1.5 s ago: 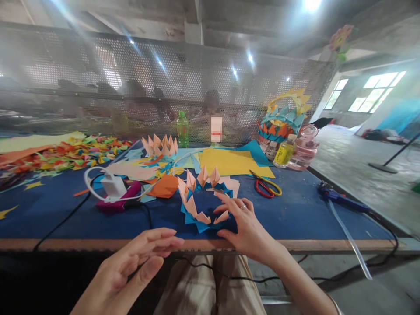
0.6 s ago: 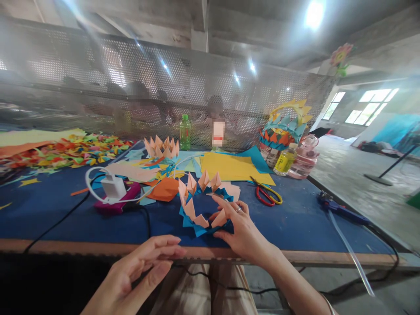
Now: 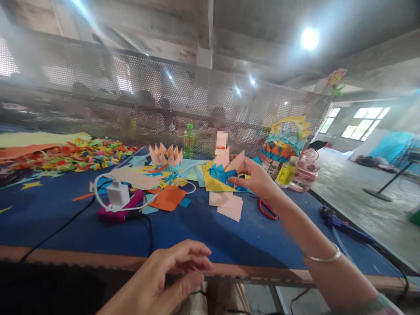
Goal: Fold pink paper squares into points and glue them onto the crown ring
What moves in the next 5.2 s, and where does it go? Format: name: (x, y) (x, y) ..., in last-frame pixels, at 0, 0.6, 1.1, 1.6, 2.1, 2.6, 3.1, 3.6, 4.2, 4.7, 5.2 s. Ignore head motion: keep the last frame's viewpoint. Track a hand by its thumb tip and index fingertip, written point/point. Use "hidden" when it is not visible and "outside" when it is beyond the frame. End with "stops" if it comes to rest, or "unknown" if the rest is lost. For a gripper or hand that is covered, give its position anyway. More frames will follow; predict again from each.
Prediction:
pink paper square: (220, 199) (220, 199) (220, 199) (224, 197) (225, 197) (224, 195) (228, 183) (219, 184) (224, 180) stops
left hand: (214, 273)/(220, 254) (235, 201)/(238, 204) (224, 189)/(223, 188) (227, 190)/(223, 185) (224, 187)/(223, 182) (228, 189)/(229, 184) (223, 173)/(223, 176) (225, 184)/(221, 174) (231, 177)/(233, 182) (232, 183)/(229, 183) (231, 183)/(230, 184)
right hand: (242, 177)/(245, 160) (236, 180)/(236, 167) (247, 188)/(243, 184) (243, 192)/(239, 192) (241, 193)/(237, 194) (231, 199)/(235, 196) (248, 183)/(245, 180) (238, 191)/(234, 185) (240, 180)/(245, 185) stops

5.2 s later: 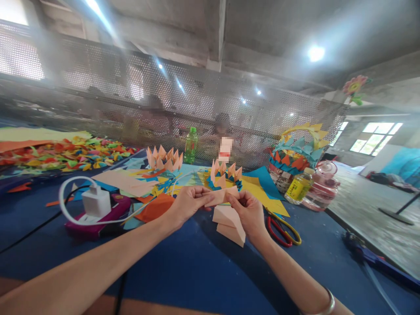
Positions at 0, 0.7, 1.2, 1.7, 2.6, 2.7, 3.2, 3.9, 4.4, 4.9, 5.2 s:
left hand: (233, 196)/(231, 196) (232, 197)/(230, 197) (234, 201)/(231, 198) (236, 206)/(230, 201) (236, 204)/(229, 199) (236, 205)/(229, 200) (233, 209)/(230, 204) (230, 210)/(228, 206) (232, 214)/(228, 215) (229, 209)/(223, 210) (229, 207)/(221, 208)
right hand: (242, 195)/(249, 202) (236, 200)/(237, 202) (234, 203)/(235, 203) (234, 203)/(234, 205) (244, 191)/(238, 205) (238, 197)/(237, 206) (233, 203)/(235, 210) (236, 200)/(235, 205) (230, 206)/(231, 209) (238, 200)/(238, 210) (239, 200)/(240, 208)

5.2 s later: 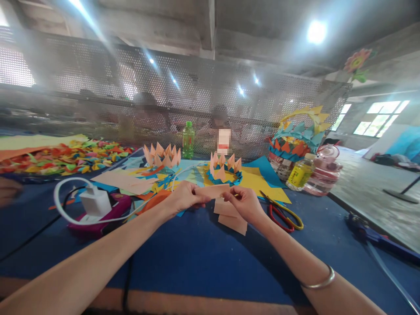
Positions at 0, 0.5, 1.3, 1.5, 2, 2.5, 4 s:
pink paper square: (213, 192) (214, 187) (217, 183) (219, 184) (215, 190) (212, 195) (215, 184)
left hand: (229, 199)/(221, 201) (225, 195)/(213, 199) (222, 187)/(217, 193) (220, 176)/(221, 184) (229, 182)/(230, 190) (236, 212)/(234, 201) (231, 207)/(235, 192)
right hand: (239, 191)/(240, 199) (241, 189)/(242, 198) (246, 186)/(244, 193) (249, 185)/(246, 192) (248, 188)/(244, 193) (247, 189)/(239, 191) (233, 194)/(235, 198)

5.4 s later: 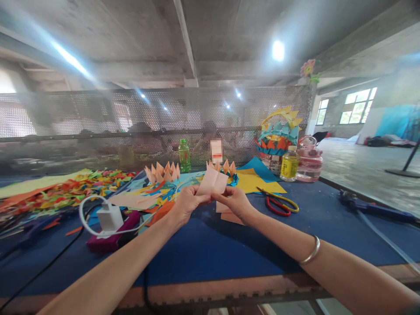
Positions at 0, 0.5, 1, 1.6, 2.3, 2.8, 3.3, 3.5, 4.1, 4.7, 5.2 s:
left hand: (231, 197)/(228, 192) (232, 198)/(227, 192) (233, 197)/(228, 193) (229, 202)/(227, 196) (233, 202)/(229, 194) (233, 200)/(226, 192) (233, 198)/(227, 191) (233, 197)/(226, 189) (222, 193)/(228, 182) (225, 191)/(230, 192) (226, 194)/(231, 196)
right hand: (227, 193)/(228, 196) (226, 193)/(232, 199) (229, 193)/(232, 200) (230, 193)/(232, 200) (231, 191)/(232, 198) (231, 189)/(237, 196) (234, 186)/(236, 194) (229, 191)/(234, 198) (233, 188)/(239, 196) (230, 191)/(238, 198) (231, 189)/(236, 197)

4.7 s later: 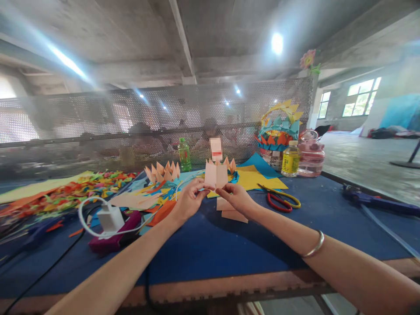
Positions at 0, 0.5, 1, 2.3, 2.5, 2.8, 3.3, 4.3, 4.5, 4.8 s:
pink paper square: (216, 177) (211, 177) (213, 176) (208, 181) (208, 180) (208, 180) (209, 180) stops
left hand: (225, 189)/(230, 190) (226, 192)/(231, 193) (225, 191)/(230, 189) (228, 192)/(225, 194) (228, 192)/(223, 192) (227, 192)/(221, 192) (227, 194)/(222, 193) (229, 194)/(219, 176) (229, 190)/(215, 171) (228, 185)/(226, 193)
right hand: (230, 188)/(239, 196) (231, 187)/(236, 195) (229, 191)/(237, 197) (228, 195)/(233, 202) (227, 196)/(232, 202) (226, 196)/(230, 203) (225, 197)/(232, 205) (225, 198)/(235, 204) (226, 195)/(236, 203) (227, 194)/(237, 202)

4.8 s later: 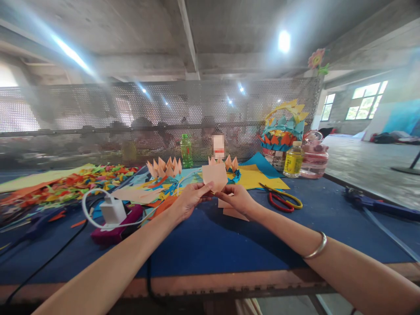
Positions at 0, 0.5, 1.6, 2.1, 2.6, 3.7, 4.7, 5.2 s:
pink paper square: (215, 178) (212, 178) (212, 180) (211, 180) (210, 181) (213, 180) (214, 189) (212, 181)
left hand: (231, 182)/(228, 190) (229, 185)/(225, 192) (235, 191)/(229, 192) (234, 189)/(229, 191) (234, 191)/(226, 193) (234, 189)/(229, 191) (236, 194)/(231, 196) (222, 181)/(216, 184)
right hand: (230, 191)/(238, 199) (228, 194)/(236, 200) (226, 196)/(231, 203) (226, 196)/(234, 202) (228, 197)/(233, 203) (225, 196)/(232, 203) (239, 178)/(241, 175) (243, 190)/(235, 176)

